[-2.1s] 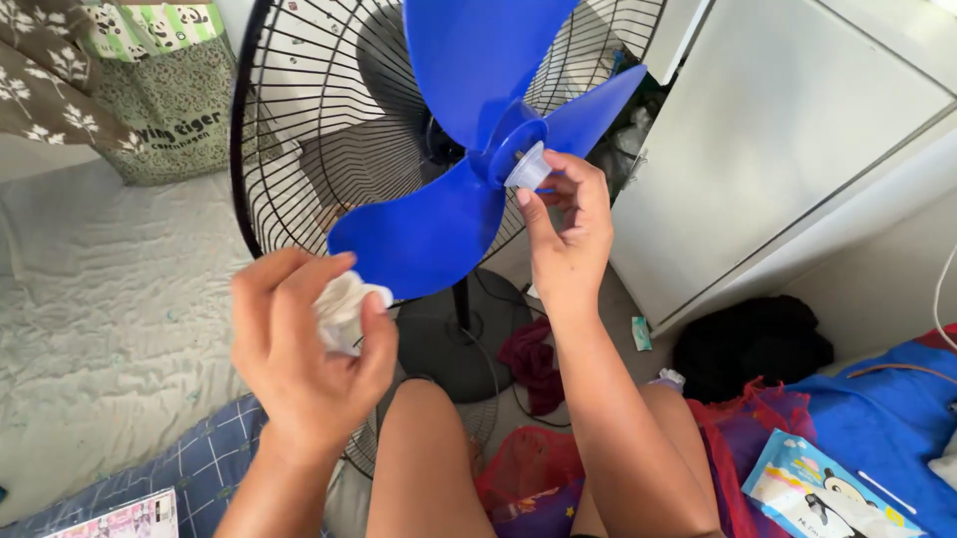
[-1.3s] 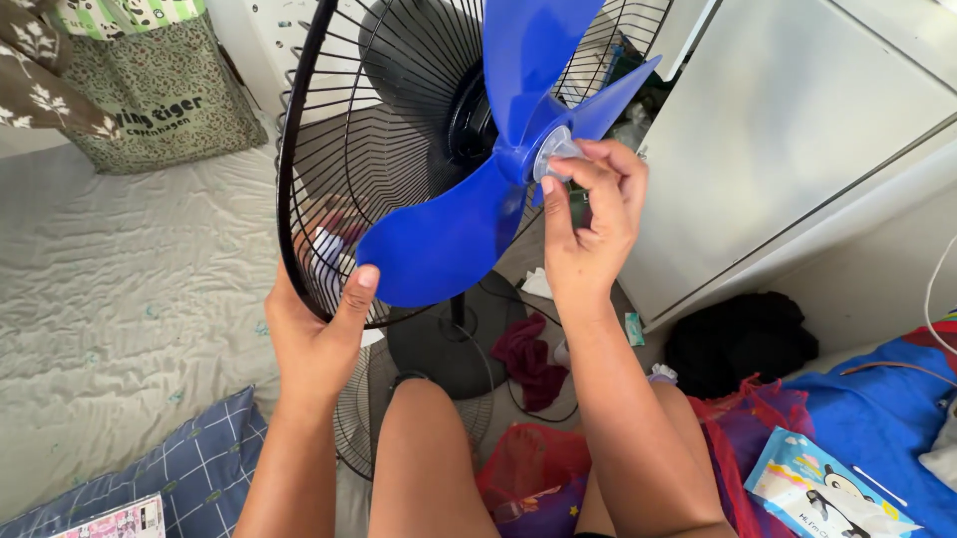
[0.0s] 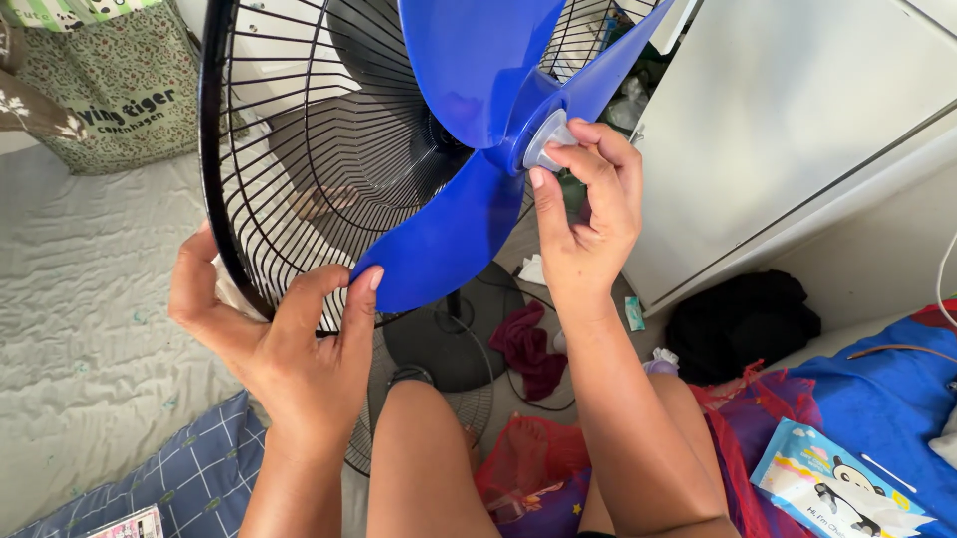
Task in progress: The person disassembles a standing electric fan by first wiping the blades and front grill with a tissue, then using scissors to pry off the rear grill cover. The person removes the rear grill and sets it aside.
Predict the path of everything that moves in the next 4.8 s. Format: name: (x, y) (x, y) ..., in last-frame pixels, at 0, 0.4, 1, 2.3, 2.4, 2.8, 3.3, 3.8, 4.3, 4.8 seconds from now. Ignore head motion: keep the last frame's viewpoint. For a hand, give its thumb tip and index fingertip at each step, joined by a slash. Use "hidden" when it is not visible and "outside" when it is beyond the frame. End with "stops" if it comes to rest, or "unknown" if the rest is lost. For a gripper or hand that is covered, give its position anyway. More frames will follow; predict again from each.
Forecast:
white tissue wipe: (251, 281) (266, 280) (271, 271) (271, 272) (272, 273) (262, 274) (282, 280) (276, 277) (285, 287) (267, 285)
translucent plastic blade cap: (549, 142) (545, 144) (540, 143) (540, 143) (540, 143) (540, 143) (549, 157) (543, 140) (539, 150) (537, 161)
standing fan with blue blades: (446, 134) (442, 135) (429, 129) (421, 139) (421, 139) (416, 143) (447, 149) (448, 138) (447, 147) (452, 141)
left hand: (377, 274)/(338, 278) (378, 275)/(338, 284) (366, 268)/(335, 287) (362, 272)/(328, 293) (363, 271)/(330, 293) (354, 269)/(322, 292) (375, 281)/(340, 292) (365, 279)/(336, 288) (378, 285)/(346, 297) (361, 286)/(331, 294)
right hand: (536, 170)/(550, 149) (547, 183)/(566, 160) (516, 225)/(532, 200) (596, 150)/(604, 145) (581, 156)/(589, 154) (581, 156)/(562, 179) (567, 160)/(564, 181) (523, 177)/(566, 138) (512, 173)/(562, 153) (510, 167)/(564, 166)

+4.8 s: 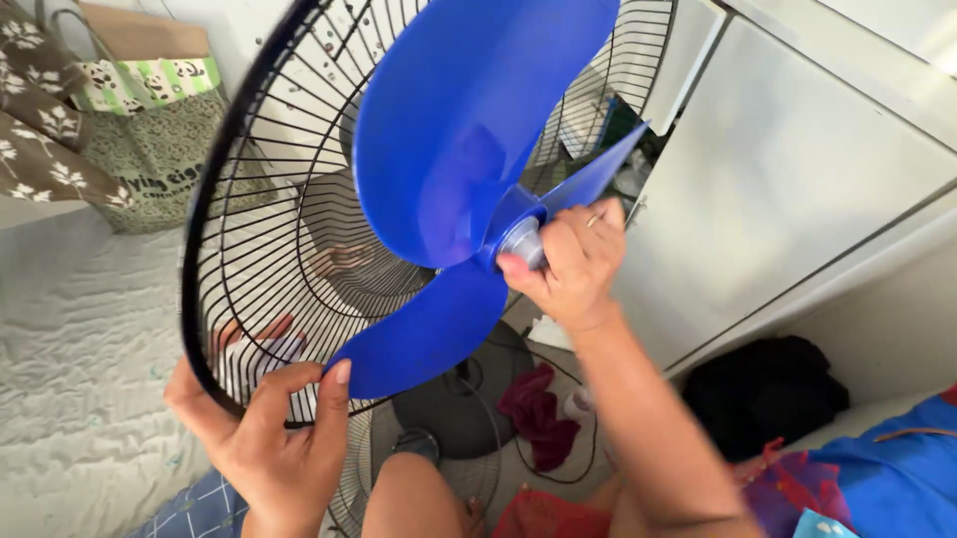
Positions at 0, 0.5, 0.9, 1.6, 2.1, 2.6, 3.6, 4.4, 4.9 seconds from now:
standing fan with blue blades: (441, 224) (449, 223) (426, 219) (426, 222) (427, 227) (424, 223) (426, 222) (419, 222) (418, 212)
left hand: (349, 362)/(318, 371) (335, 374)/(306, 378) (328, 373)/(296, 379) (340, 373)/(308, 382) (344, 371)/(309, 379) stops
right hand: (495, 251)/(549, 247) (502, 265)/(548, 259) (505, 262)/(544, 230) (519, 277)/(529, 262) (534, 275)/(550, 256) (504, 266)/(537, 254) (531, 299)/(555, 281) (522, 301)/(549, 280) (554, 256)/(548, 263)

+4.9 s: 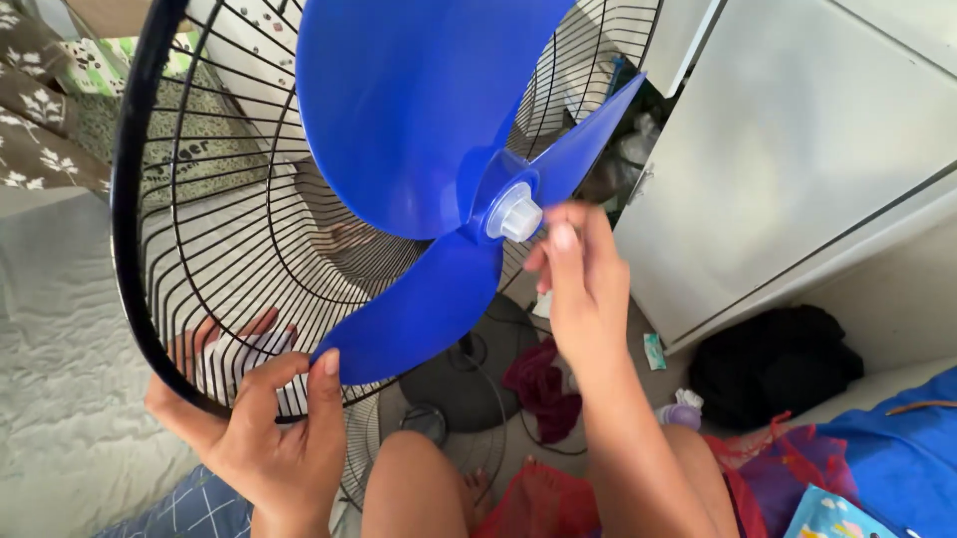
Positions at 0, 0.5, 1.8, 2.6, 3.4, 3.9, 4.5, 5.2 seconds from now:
white tissue wipe: (244, 359) (247, 368) (247, 372) (218, 498) (522, 193) (569, 153) (582, 368) (577, 376)
translucent plastic blade cap: (514, 214) (505, 221) (510, 236) (544, 270) stops
standing fan with blue blades: (404, 199) (413, 205) (415, 215) (439, 190) (450, 188) (446, 195) (551, 268) (551, 268)
left hand: (337, 361)/(301, 371) (340, 368)/(309, 372) (337, 371)/(303, 375) (238, 482)/(138, 493) (513, 179)/(486, 184) (512, 198)/(477, 182) (482, 420)/(453, 389) (470, 451)/(458, 436)
right hand: (547, 239)/(542, 246) (504, 247)/(516, 218) (498, 258)/(537, 250) (551, 373)/(560, 344) (543, 219)/(543, 200) (604, 171)/(601, 160) (590, 342)/(588, 337) (587, 366)/(588, 355)

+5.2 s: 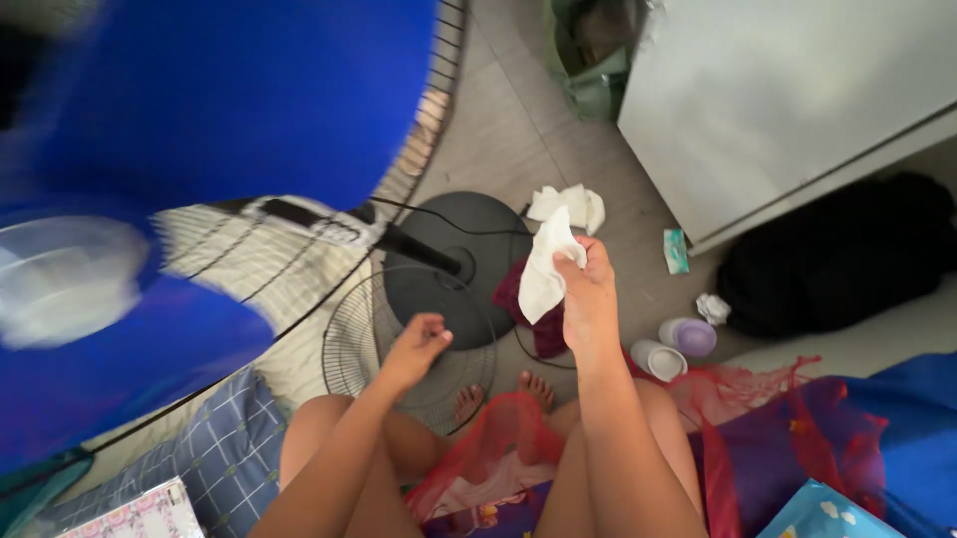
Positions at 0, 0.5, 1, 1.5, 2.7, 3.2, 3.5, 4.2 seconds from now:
white tissue wipe: (547, 266) (590, 230) (609, 232) (580, 231) (574, 242) (558, 237) (564, 231) (576, 286)
black wire front fan grille: (407, 351) (398, 335) (399, 333) (400, 326) (398, 324) (397, 324) (385, 334) (486, 344)
left hand: (446, 337)/(438, 321) (489, 364)/(475, 356) (476, 374)/(471, 351) (479, 389)/(474, 372) (471, 400)/(467, 368) (453, 394)/(465, 363) (425, 377)/(427, 351) (434, 339)/(443, 325)
right hand: (559, 254)/(565, 239) (608, 234)/(613, 220) (614, 241)/(618, 221) (592, 251)/(600, 232) (581, 270)/(592, 229) (572, 256)/(576, 222) (569, 257)/(579, 212) (564, 327)/(567, 259)

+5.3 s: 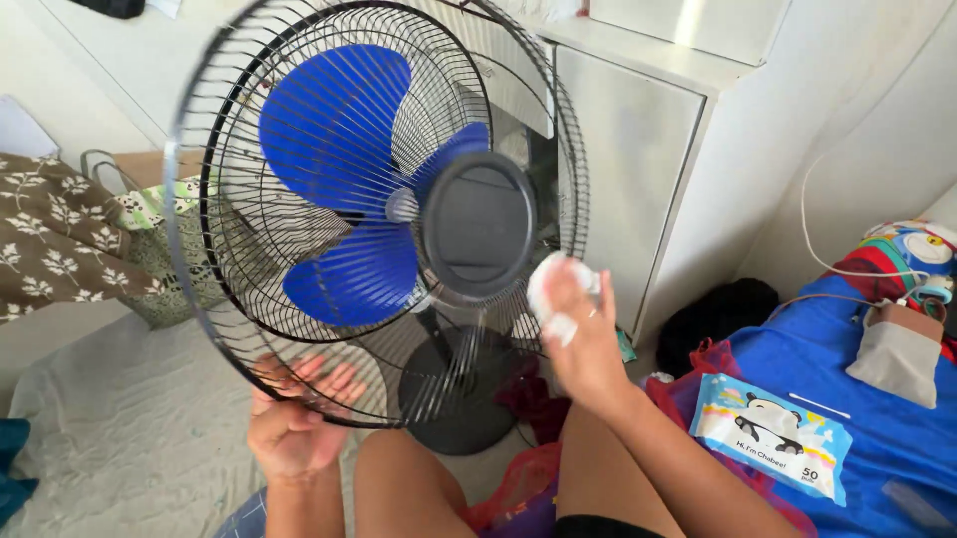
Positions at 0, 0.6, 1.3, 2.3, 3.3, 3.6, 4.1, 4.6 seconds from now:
white tissue wipe: (559, 293) (446, 178) (649, 207) (466, 286) (730, 276) (792, 309) (745, 313) (735, 325)
black wire front fan grille: (411, 221) (473, 305) (415, 212) (479, 178) (606, 297) (632, 290) (593, 296) (651, 245)
left hand: (306, 417)/(293, 374) (334, 434)/(347, 400) (242, 395)/(220, 369) (389, 340)/(386, 284) (507, 436)/(545, 414) (500, 408)/(534, 374) (425, 406)/(393, 316) (502, 237)/(460, 166)
right hand: (545, 324)/(544, 277) (383, 239)/(357, 182) (681, 187)/(654, 185) (401, 364)/(394, 290) (817, 261)/(759, 225) (842, 331)/(826, 268) (808, 320)/(772, 286) (792, 289)/(738, 279)

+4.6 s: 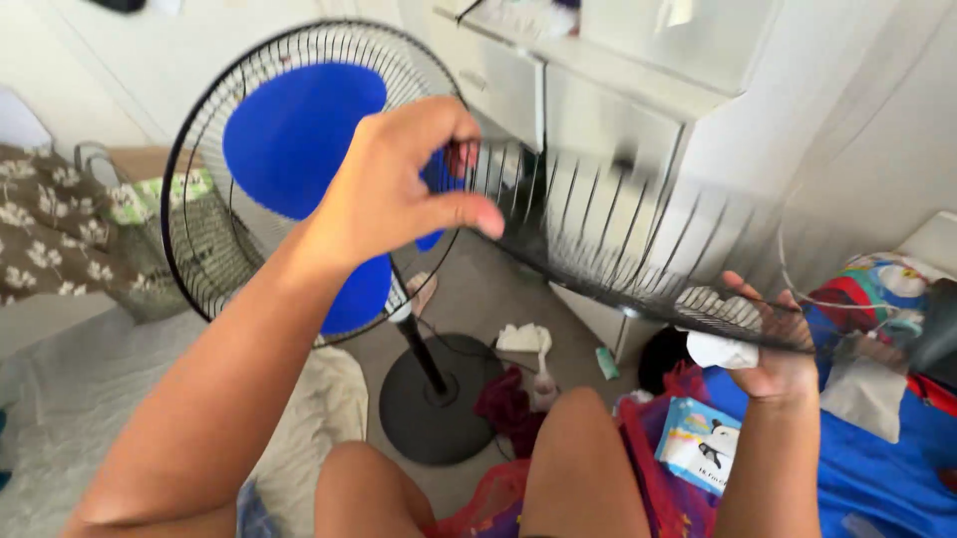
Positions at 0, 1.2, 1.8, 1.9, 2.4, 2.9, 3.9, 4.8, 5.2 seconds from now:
white tissue wipe: (722, 329) (482, 246) (464, 261) (464, 260) (461, 262) (471, 254) (537, 199) (567, 256) (578, 277)
black wire front fan grille: (643, 247) (303, 168) (351, 193) (352, 196) (346, 201) (339, 195) (388, 270) (344, 237) (344, 225)
left hand: (497, 230)/(459, 158) outside/(48, 57) (210, 99)/(187, 128) (208, 103)/(188, 130) (242, 159)/(190, 149) (225, 176)/(172, 155) (196, 343)/(219, 335) (104, 320)/(148, 344) (98, 294)/(146, 328)
right hand: (779, 296)/(728, 284) (487, 210)/(470, 209) (477, 233)/(461, 228) (476, 231)/(460, 228) (474, 230)/(458, 230) (483, 235)/(471, 225) (551, 167)/(538, 174) (574, 246)/(585, 227) (585, 268)/(592, 255)

